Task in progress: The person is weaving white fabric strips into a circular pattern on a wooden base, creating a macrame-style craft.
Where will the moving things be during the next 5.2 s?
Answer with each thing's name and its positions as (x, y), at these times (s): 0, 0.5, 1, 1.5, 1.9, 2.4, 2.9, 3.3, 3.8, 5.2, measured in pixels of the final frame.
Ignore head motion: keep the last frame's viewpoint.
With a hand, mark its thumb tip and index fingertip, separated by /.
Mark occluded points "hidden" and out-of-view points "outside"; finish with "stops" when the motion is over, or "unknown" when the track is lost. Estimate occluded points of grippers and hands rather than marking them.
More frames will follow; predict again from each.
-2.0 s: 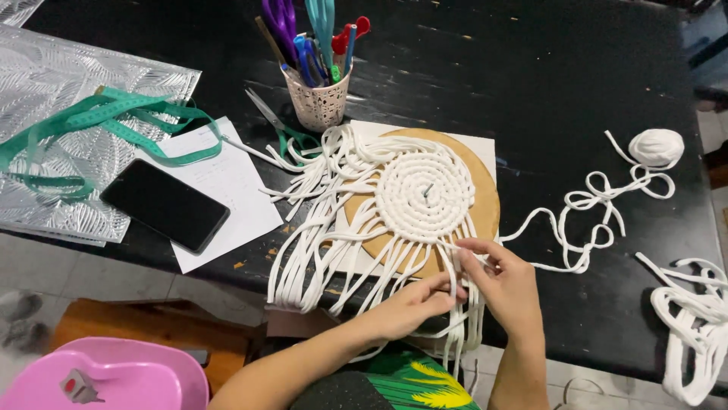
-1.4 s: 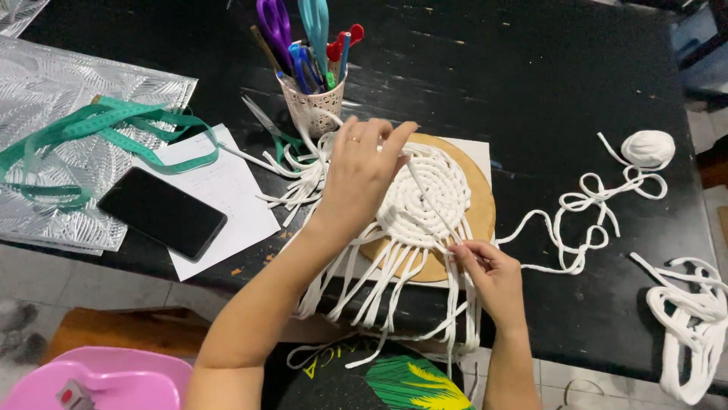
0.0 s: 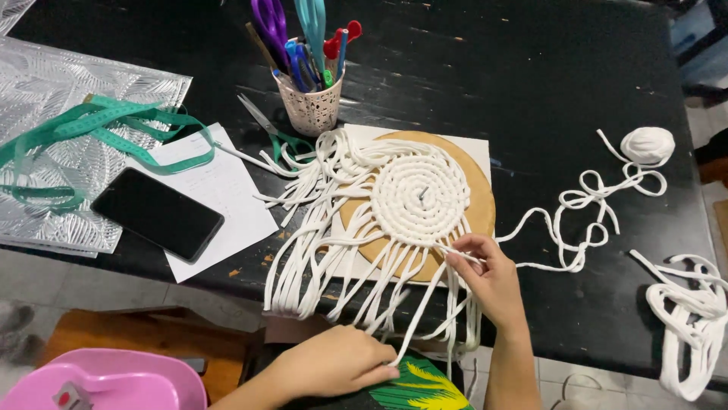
left hand: (398, 374)/(371, 374) (430, 248)/(427, 247) (426, 245)/(427, 248) (414, 304)/(405, 306) (454, 257)/(462, 233) (442, 241)/(443, 238) (439, 315)/(432, 314) (452, 288)/(444, 264) (468, 275)/(453, 250) (438, 268)/(424, 258)
right hand: (450, 257)/(454, 246) (446, 262)/(457, 235) (443, 249)/(446, 242) (443, 245)/(447, 245) (447, 262)/(476, 239) (457, 260)/(456, 258) (457, 254)/(453, 259) (453, 253)/(457, 246) (460, 247)/(460, 240) (447, 245)/(451, 236)

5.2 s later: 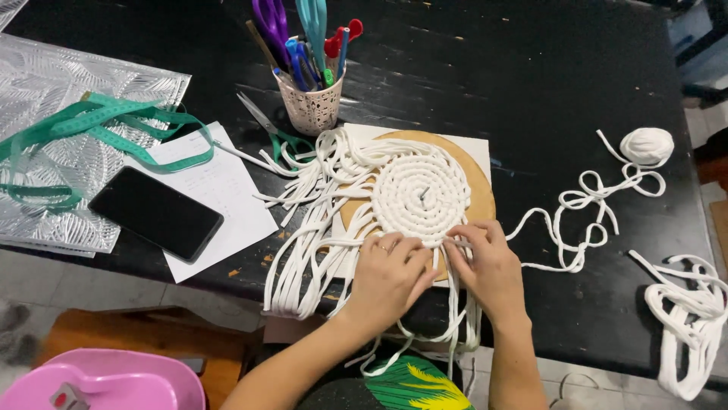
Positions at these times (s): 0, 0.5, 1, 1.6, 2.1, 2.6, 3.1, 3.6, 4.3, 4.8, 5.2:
left hand: (438, 268)/(424, 258) (402, 303)/(396, 294) (373, 302)/(362, 272) (373, 310)/(363, 274) (389, 294)/(378, 253) (397, 281)/(402, 252) (376, 345)/(392, 312) (333, 320)/(320, 283) (396, 234)/(403, 199) (410, 228)/(424, 185) (391, 304)/(402, 276)
right hand: (447, 245)/(451, 236) (463, 294)/(466, 255) (459, 226)/(418, 183) (434, 237)/(415, 185) (430, 236)/(435, 175) (454, 270)/(461, 251) (433, 266)/(444, 263) (432, 268)/(437, 257) (429, 258)/(434, 255) (419, 282)/(437, 273) (434, 289)/(447, 295)

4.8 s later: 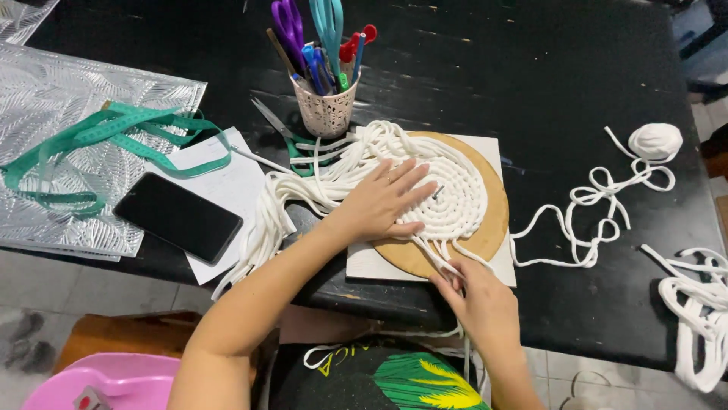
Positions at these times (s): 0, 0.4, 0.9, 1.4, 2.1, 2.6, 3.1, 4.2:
left hand: (424, 227)/(436, 185) (410, 301)/(418, 273) (435, 317)/(437, 326) (423, 240)/(412, 231) (414, 287)/(420, 268) (426, 266)/(421, 252) (405, 248)/(405, 247) (394, 258)/(392, 254)
right hand: (435, 280)/(451, 271) (449, 286)/(462, 292) (436, 281)/(425, 267) (451, 257)/(449, 247) (432, 270)/(431, 270) (438, 260)/(433, 256) (436, 267)/(438, 246) (430, 250)/(430, 246)

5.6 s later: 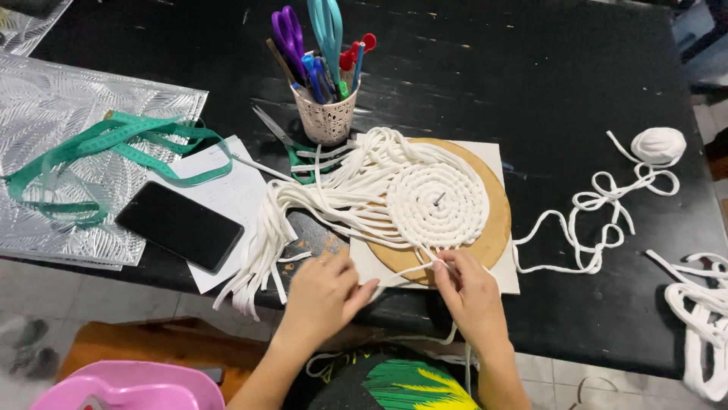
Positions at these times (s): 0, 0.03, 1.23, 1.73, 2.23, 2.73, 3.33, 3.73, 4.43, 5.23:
left hand: (381, 281)/(354, 286) (373, 278)/(342, 284) (400, 257)/(388, 255) (424, 246)/(416, 242) (444, 324)/(446, 335) (365, 124)/(358, 84) (430, 250)/(420, 257) (425, 291)/(430, 272) (426, 258)/(422, 255) (420, 249)/(418, 253)
right hand: (437, 265)/(435, 265) (437, 265)/(435, 265) (430, 247)/(437, 249) (448, 277)/(465, 289) (443, 265)/(428, 260) (450, 251)/(441, 251) (434, 272)/(437, 258) (442, 267)/(438, 263) (435, 270)/(453, 240) (436, 252)/(436, 246)

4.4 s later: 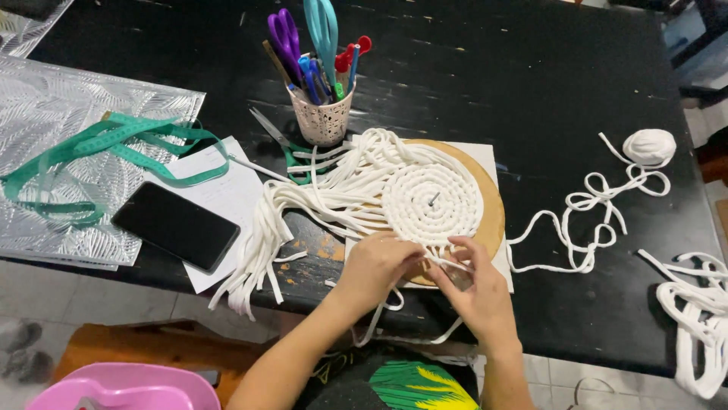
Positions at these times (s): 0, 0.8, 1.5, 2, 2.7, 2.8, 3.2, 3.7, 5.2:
left hand: (423, 260)/(419, 257) (417, 251)/(415, 255) (370, 312)/(369, 307) (425, 261)/(443, 252) (435, 255)/(422, 258) (431, 270)/(428, 265) (356, 351)/(332, 357) (405, 249)/(396, 253) (417, 252)/(416, 245)
right hand: (432, 272)/(449, 242) (433, 255)/(433, 249) (430, 255)/(435, 257) (442, 261)/(448, 253) (442, 260)/(441, 260) (442, 260)/(442, 258) (439, 259)/(441, 264) (442, 257)/(438, 250) (425, 257)/(434, 257)

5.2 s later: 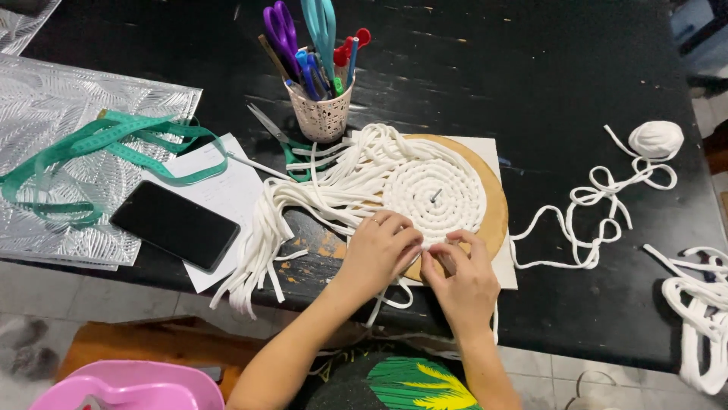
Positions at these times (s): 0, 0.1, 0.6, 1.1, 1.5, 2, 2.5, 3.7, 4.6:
left hand: (418, 247)/(417, 241) (422, 249)/(419, 240) (422, 255)/(416, 248) (411, 259)/(405, 254) (427, 250)/(427, 239) (423, 244)/(422, 238) (429, 314)/(432, 275) (429, 193)/(425, 172) (426, 304)/(430, 272)
right hand: (426, 253)/(434, 252) (426, 253)/(434, 253) (438, 257)/(440, 250) (435, 247)/(440, 247) (434, 250)/(440, 249) (447, 276)/(462, 273) (449, 272)/(456, 264) (460, 248)/(453, 246) (452, 262)/(451, 257)

